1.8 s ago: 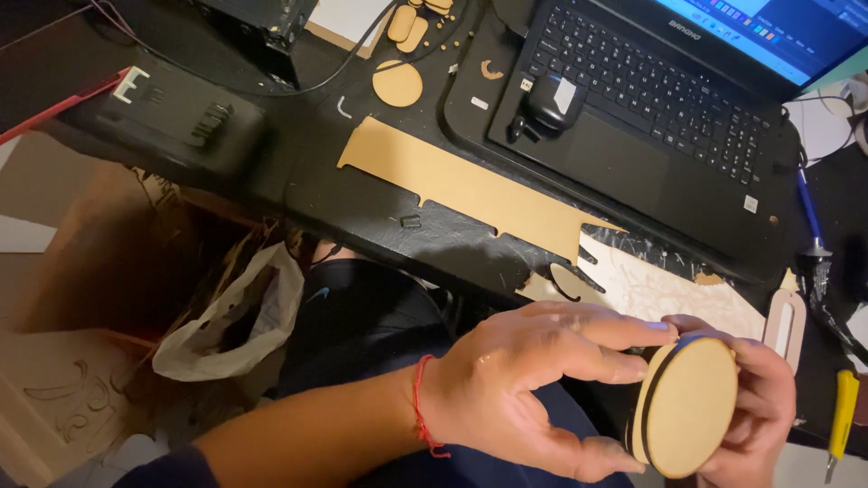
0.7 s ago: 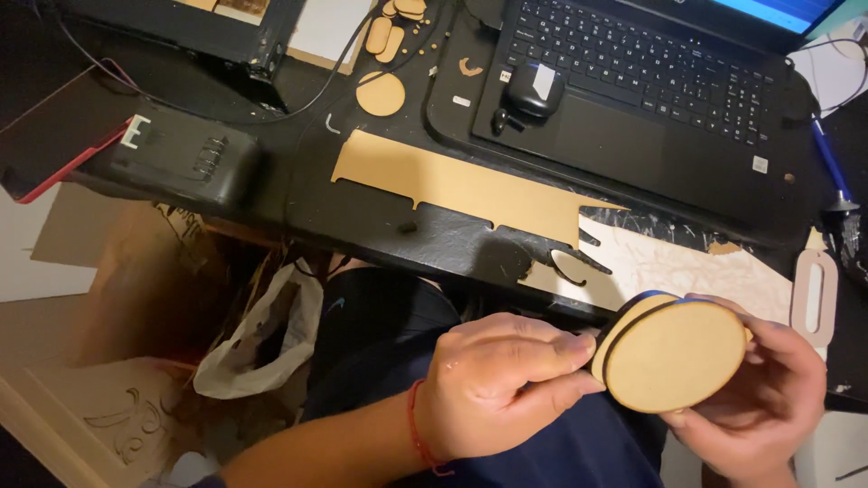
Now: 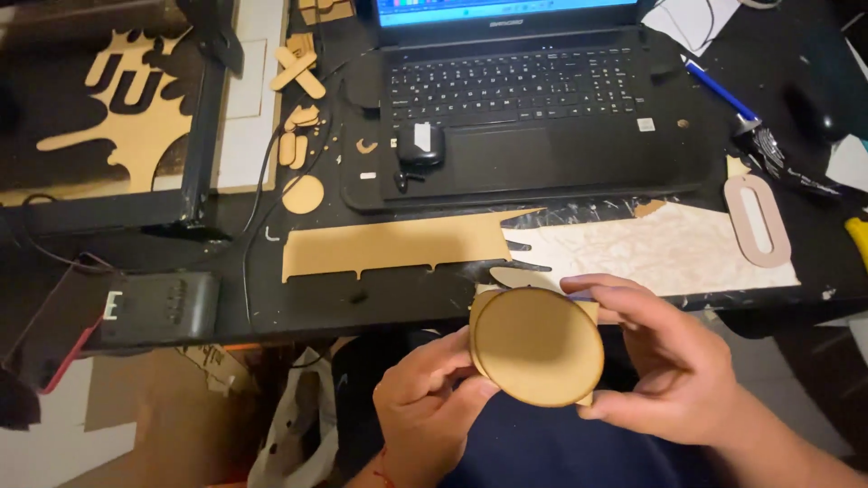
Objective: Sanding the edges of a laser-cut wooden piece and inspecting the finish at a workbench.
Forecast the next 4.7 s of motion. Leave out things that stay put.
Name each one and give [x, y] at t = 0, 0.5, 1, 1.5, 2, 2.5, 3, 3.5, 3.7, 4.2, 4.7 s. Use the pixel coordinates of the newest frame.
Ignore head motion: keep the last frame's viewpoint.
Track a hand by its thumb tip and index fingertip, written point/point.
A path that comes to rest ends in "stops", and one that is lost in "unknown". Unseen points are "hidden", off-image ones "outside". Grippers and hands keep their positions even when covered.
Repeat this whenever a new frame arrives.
round wooden disc: [538, 347] [549, 352] [558, 357] [565, 370] [554, 413] [558, 422] [540, 424] [531, 415] [561, 375] [649, 281] [639, 273]
U-shaped wooden piece: [479, 339] [483, 345] [491, 352] [529, 370] [528, 408] [542, 425] [551, 428] [531, 427] [524, 418] [511, 424] [531, 313]
left hand: [492, 370]/[490, 341] [501, 379]/[486, 341] [513, 390]/[497, 363] [512, 440]/[456, 348] outside/[442, 385] outside/[477, 402] outside/[480, 436] [529, 478]/[467, 429] [535, 471]/[514, 468] outside/[463, 430] [468, 328]/[530, 282]
right hand: [585, 408]/[595, 293] [593, 409]/[603, 296] [607, 408]/[604, 290] [642, 401]/[626, 278] [640, 433]/[614, 304] [639, 435]/[614, 313] [592, 423]/[567, 317] [588, 424]/[567, 310] [584, 407]/[555, 303] [660, 299]/[653, 234] [646, 294]/[644, 237]

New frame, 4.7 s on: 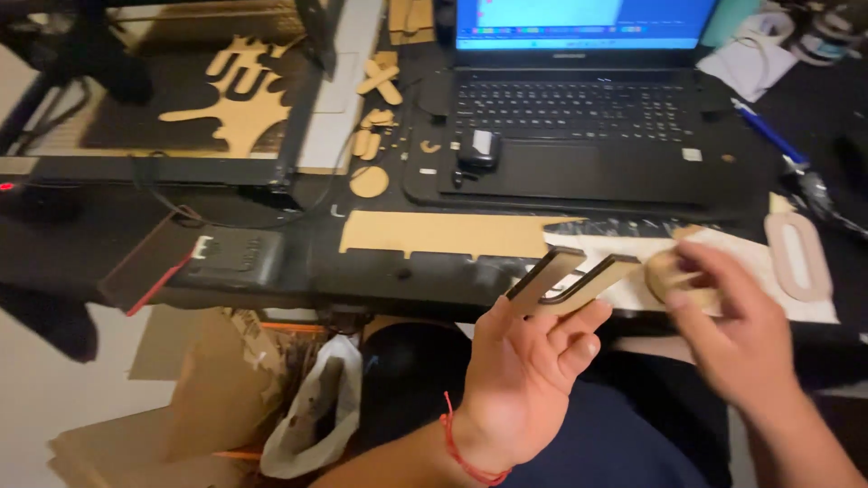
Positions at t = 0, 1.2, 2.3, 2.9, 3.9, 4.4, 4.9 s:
round wooden disc: [671, 277] [694, 282] stops
U-shaped wooden piece: [567, 287] [676, 315] [675, 333] [679, 340] [744, 380] [750, 391] [752, 389]
left hand: [509, 292]/[568, 263] [630, 339]/[634, 341] [627, 343]/[619, 329] [631, 350]/[623, 334] [684, 379]/[679, 351] [710, 388]/[706, 368] [708, 389]/[698, 363]
right hand: [677, 302]/[679, 248] [714, 337]/[717, 310] [722, 350]/[719, 329] [727, 359]/[725, 344] [796, 402]/[793, 363] [802, 404]/[803, 377] [799, 401]/[804, 378]

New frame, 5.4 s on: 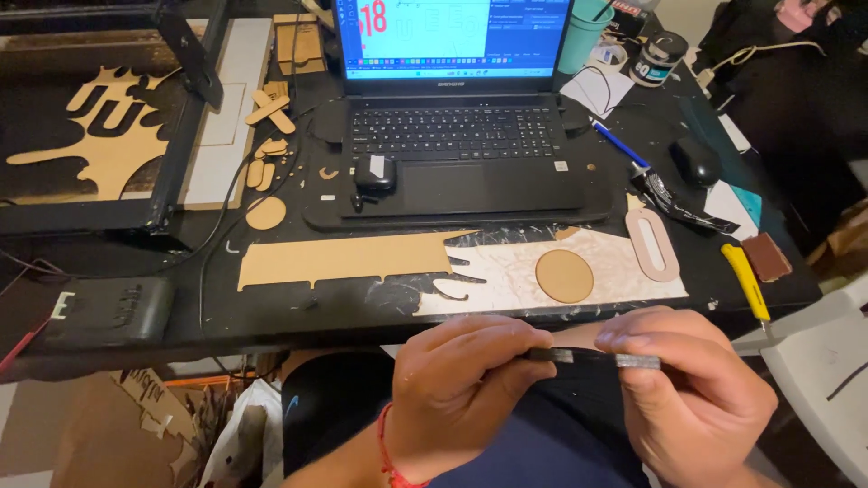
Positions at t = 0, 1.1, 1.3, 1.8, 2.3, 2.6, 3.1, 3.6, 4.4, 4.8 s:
U-shaped wooden piece: [591, 357] [567, 339] [555, 327] [550, 314] [540, 304] [540, 299] [562, 319] [564, 334] [569, 354] [561, 343]
left hand: [551, 362]/[545, 343] [534, 307]/[532, 302] [522, 291]/[529, 289] [561, 374]/[513, 243] [544, 354]/[504, 235] [541, 340]/[500, 227] [558, 373]/[550, 257] [553, 384]/[558, 275] [549, 394]/[550, 288] [544, 392]/[542, 280]
right hand: [631, 364]/[627, 341] [597, 366]/[583, 345] [585, 358]/[577, 369] [585, 343]/[576, 358] [581, 342]/[573, 368] [579, 343]/[561, 360] [581, 349]/[577, 373] [576, 356]/[571, 382] [573, 361]/[571, 391] [580, 359]/[571, 387]

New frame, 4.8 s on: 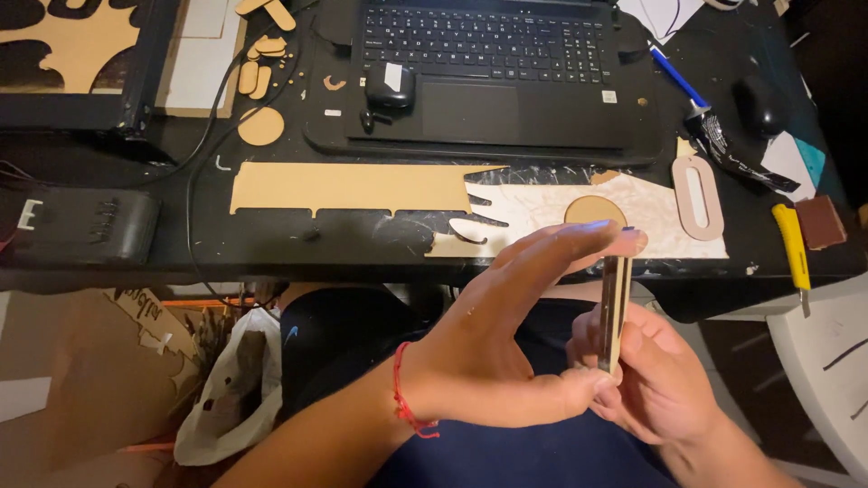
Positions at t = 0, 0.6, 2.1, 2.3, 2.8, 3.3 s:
U-shaped wooden piece: [613, 312] [615, 313] [597, 314] [593, 311] [595, 316] [514, 336]
left hand: [594, 370]/[615, 237] [590, 382]/[586, 230] [561, 340]/[556, 253] [542, 320]/[556, 310] [541, 322]/[545, 325] [467, 349]/[475, 307]
right hand: [627, 330]/[607, 357] [633, 346]/[614, 368] [634, 341]/[669, 315] [639, 333]/[680, 287] [633, 311]/[640, 292] [546, 327]/[548, 323]

